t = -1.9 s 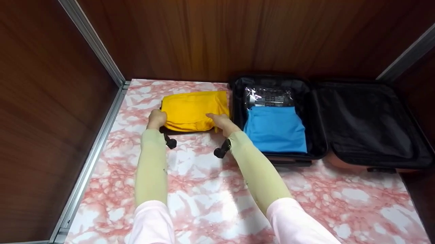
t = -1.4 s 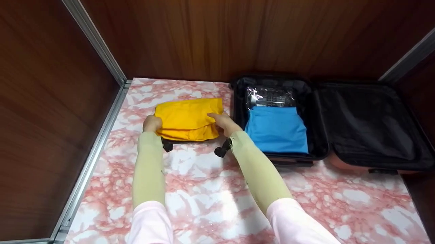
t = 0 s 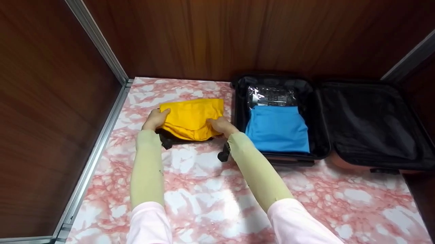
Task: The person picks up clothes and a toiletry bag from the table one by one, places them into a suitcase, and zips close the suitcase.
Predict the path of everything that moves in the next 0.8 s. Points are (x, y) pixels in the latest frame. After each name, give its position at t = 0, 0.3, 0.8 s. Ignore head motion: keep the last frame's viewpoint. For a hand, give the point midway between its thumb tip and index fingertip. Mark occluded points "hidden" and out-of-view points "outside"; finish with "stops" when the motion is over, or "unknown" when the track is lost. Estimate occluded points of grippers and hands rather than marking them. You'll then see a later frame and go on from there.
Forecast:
folded yellow garment: (192, 119) (194, 117) (198, 107)
left hand: (168, 107) (179, 104) (193, 95)

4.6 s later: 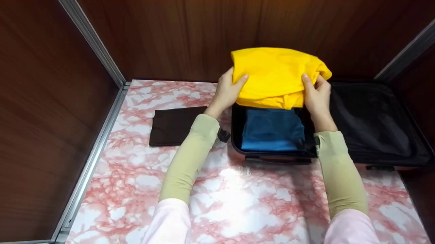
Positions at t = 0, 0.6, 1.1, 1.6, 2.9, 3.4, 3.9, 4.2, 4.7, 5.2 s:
folded yellow garment: (275, 77) (280, 91) (282, 103) (278, 117) (275, 127) stops
left hand: (249, 70) (252, 81) (252, 92) (251, 105) (248, 123) (248, 124) (249, 125) (252, 126) (252, 116) (234, 103)
right hand: (306, 73) (311, 86) (312, 100) (306, 112) (301, 133) (301, 134) (302, 132) (304, 127) (300, 115) (294, 107)

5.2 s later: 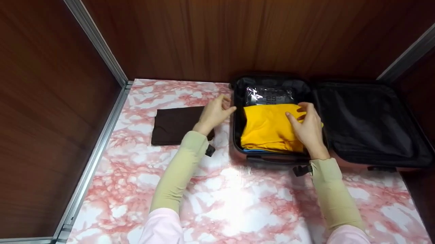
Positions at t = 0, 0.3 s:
left hand: (236, 102) (223, 98)

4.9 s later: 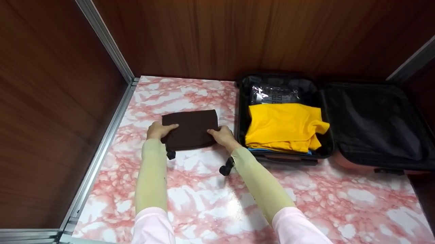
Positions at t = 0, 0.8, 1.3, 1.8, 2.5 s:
folded dark brown garment: (190, 129) (190, 128) (191, 127) (191, 121) (194, 114)
left hand: (173, 124) (170, 115) (169, 110) (168, 104) (172, 96)
right hand: (215, 128) (214, 129) (216, 128) (218, 119) (219, 111)

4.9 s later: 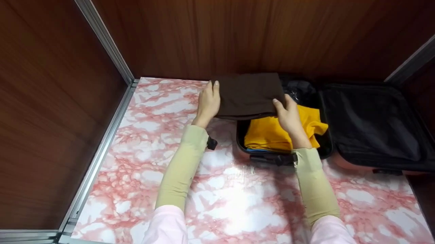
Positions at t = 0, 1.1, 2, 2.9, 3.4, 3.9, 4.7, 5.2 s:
folded dark brown garment: (248, 96) (283, 99) (287, 110) (282, 124) (281, 125) stops
left hand: (219, 79) (252, 83) (257, 98) (258, 106) (260, 121) (260, 123) (255, 112) (245, 112)
right hand: (277, 96) (316, 99) (321, 112) (310, 128) (305, 130) (303, 132) (318, 125) (364, 121)

